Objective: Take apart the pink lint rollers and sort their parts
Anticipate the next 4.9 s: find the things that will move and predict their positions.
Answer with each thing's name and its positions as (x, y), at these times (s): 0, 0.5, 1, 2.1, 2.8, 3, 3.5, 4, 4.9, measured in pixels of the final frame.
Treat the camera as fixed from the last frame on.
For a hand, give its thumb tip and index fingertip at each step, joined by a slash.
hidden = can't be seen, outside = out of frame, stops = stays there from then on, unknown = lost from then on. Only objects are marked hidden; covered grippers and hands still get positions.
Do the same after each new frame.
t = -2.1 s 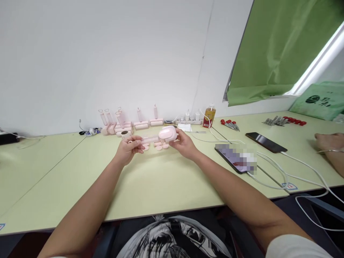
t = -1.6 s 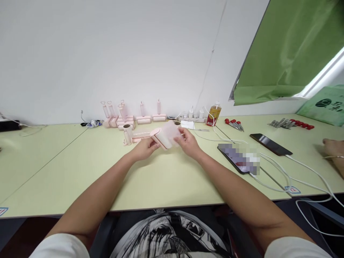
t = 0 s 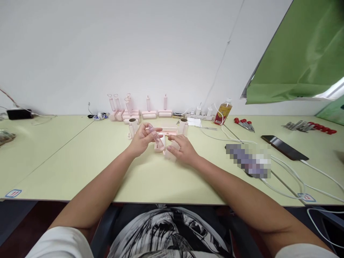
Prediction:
white lint paper roll: (161, 141) (161, 141) (161, 141) hidden (162, 140) (159, 136) (148, 124) (147, 122) (144, 119)
pink roller frame: (159, 148) (159, 148) hidden hidden (162, 149) (159, 143) (153, 128) (153, 126) (151, 123)
translucent pink roller cover: (170, 153) (170, 153) (170, 153) (170, 153) (170, 153) (170, 153) (174, 152) (162, 147) (171, 146)
translucent pink roller handle: (154, 135) (168, 141) (173, 143) (167, 138) (190, 138) (190, 138) (190, 134) stops
left hand: (158, 132)/(151, 130) (161, 142)/(159, 140) (171, 149)/(171, 147) (167, 137)/(163, 135) (164, 148)/(158, 140) (159, 145)/(155, 137) (146, 129)/(145, 127) (145, 128)/(144, 127) (143, 126)/(142, 126)
right hand: (167, 147)/(165, 137) (176, 136)/(176, 137) (175, 138)/(175, 140) (176, 147)/(172, 138) (188, 136)/(191, 136) (187, 136)/(191, 136) (182, 152)/(172, 146) (166, 140)/(167, 138) (165, 141)/(161, 139)

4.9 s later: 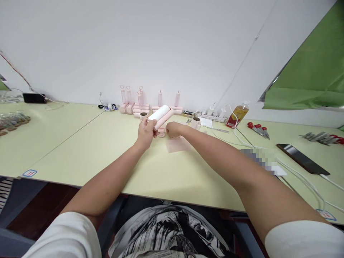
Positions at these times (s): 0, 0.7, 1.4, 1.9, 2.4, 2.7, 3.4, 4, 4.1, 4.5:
white lint paper roll: (159, 114) (165, 122) (174, 130) (175, 130) (180, 134) (179, 140) (183, 141) stops
pink roller frame: (163, 119) (171, 125) (180, 131) (180, 132) (183, 142) (177, 147) (180, 148) stops
left hand: (155, 121)/(154, 121) (159, 125)/(161, 127) (167, 132)/(170, 132) (167, 132)/(171, 134) (178, 145)/(176, 136) (174, 134)/(170, 135) (176, 137)/(167, 137) (176, 136)/(172, 135) (176, 136)/(174, 137) (175, 137)/(174, 138)
right hand: (174, 138)/(170, 136) (172, 133)/(173, 135) (198, 135)/(200, 127) (199, 145)/(198, 142) (187, 136)/(188, 130) (185, 149)/(192, 141) (190, 150)/(195, 141) stops

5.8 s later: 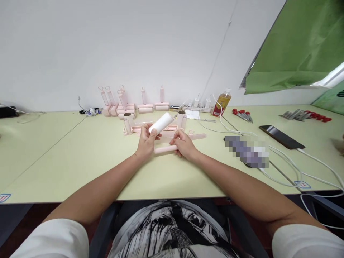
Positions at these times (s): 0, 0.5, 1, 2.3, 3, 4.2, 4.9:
white lint paper roll: (161, 123) (162, 124) (167, 133) (170, 135) (183, 149) (166, 157) (191, 131)
pink roller frame: (166, 149) (169, 149) (173, 152) (173, 152) (170, 142) (169, 142) (173, 144)
round pink end cap: (150, 130) (149, 129) (153, 134) (154, 139) hidden hidden hidden
round pink end cap: (171, 117) (175, 120) (181, 133) (183, 132) (186, 136) hidden (173, 150)
left hand: (157, 128)/(153, 126) (158, 131)/(147, 127) (160, 134)/(151, 130) (167, 143)/(154, 144) (165, 150)/(165, 152) (163, 150)/(163, 149) (169, 147)/(168, 149)
right hand: (174, 142)/(174, 138) (175, 139)/(179, 139) (180, 136)/(176, 127) (179, 133)/(181, 136) (183, 137)/(188, 140) (173, 157)/(166, 144) (189, 131)/(190, 120)

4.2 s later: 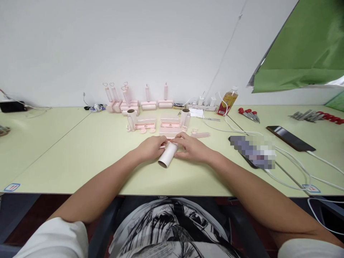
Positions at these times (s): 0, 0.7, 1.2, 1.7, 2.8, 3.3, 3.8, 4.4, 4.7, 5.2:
white lint paper roll: (168, 155) (194, 129) (190, 134) (190, 135) (190, 135) (190, 135) (190, 135) (190, 135) (190, 133) (192, 132)
pink roller frame: (171, 140) (176, 142) stops
translucent pink roller cover: (170, 133) (170, 133) (170, 133) (170, 133) (170, 133) (170, 133) (170, 133) (175, 134) stops
translucent pink roller handle: (200, 135) hidden hidden (199, 135) (200, 130) (202, 131) (197, 127) hidden hidden hidden
left hand: (165, 148)/(165, 147) (171, 145)/(170, 148) (176, 146)/(172, 146) (174, 143)/(169, 148) (169, 152)/(168, 149) (170, 152)/(171, 149) (173, 152)/(174, 150) (176, 143)/(175, 130) stops
right hand: (175, 155)/(169, 143) (192, 129)/(193, 118) (191, 130)/(190, 120) (202, 140)/(197, 135) (198, 131)/(196, 130) (199, 136)/(200, 134) (191, 131)/(191, 127) (191, 134)/(191, 125) (189, 133)/(188, 126) (192, 131)/(191, 123)

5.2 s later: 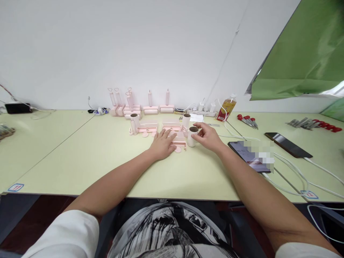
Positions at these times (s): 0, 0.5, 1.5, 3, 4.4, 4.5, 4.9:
white lint paper roll: (192, 136) (188, 134) (192, 132) (191, 135) (166, 136) stops
left hand: (175, 146)/(176, 134) (175, 147)/(175, 134) (137, 118)/(133, 111) (170, 147)/(171, 146) (171, 144)/(170, 134) stops
right hand: (192, 135)/(192, 127) (186, 142)/(186, 132) (190, 135)/(190, 137) (194, 131)/(195, 127) (179, 157)/(169, 151) (179, 156)/(171, 153) (177, 149)/(176, 147)

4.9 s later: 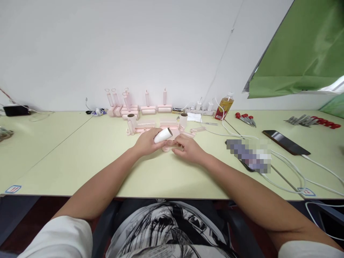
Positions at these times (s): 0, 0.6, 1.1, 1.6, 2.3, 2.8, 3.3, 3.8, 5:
white lint paper roll: (163, 135) (162, 134) (164, 137) (169, 140) (168, 141) (167, 137) (165, 138) (156, 134) (171, 139)
round pink end cap: (166, 149) (168, 150) (181, 136) (177, 136) (176, 137) (176, 132) (171, 132) (152, 124) (157, 140)
round pink end cap: hidden hidden hidden hidden hidden hidden hidden (174, 146) (184, 137)
left hand: (168, 142)/(164, 134) (167, 140)/(163, 134) (169, 143)/(167, 136) (172, 148)/(171, 138) (172, 148)/(171, 137) (172, 145)/(170, 134) (173, 145)/(171, 134) (157, 129)/(152, 121) (173, 147)/(171, 139)
right hand: (174, 149)/(174, 147) (169, 159)/(167, 157) (180, 137)/(183, 137) (178, 141)/(181, 141) (177, 141)/(179, 138) (181, 138)/(185, 128) (176, 147)/(176, 132) (173, 147)/(171, 140) (185, 131)/(183, 132)

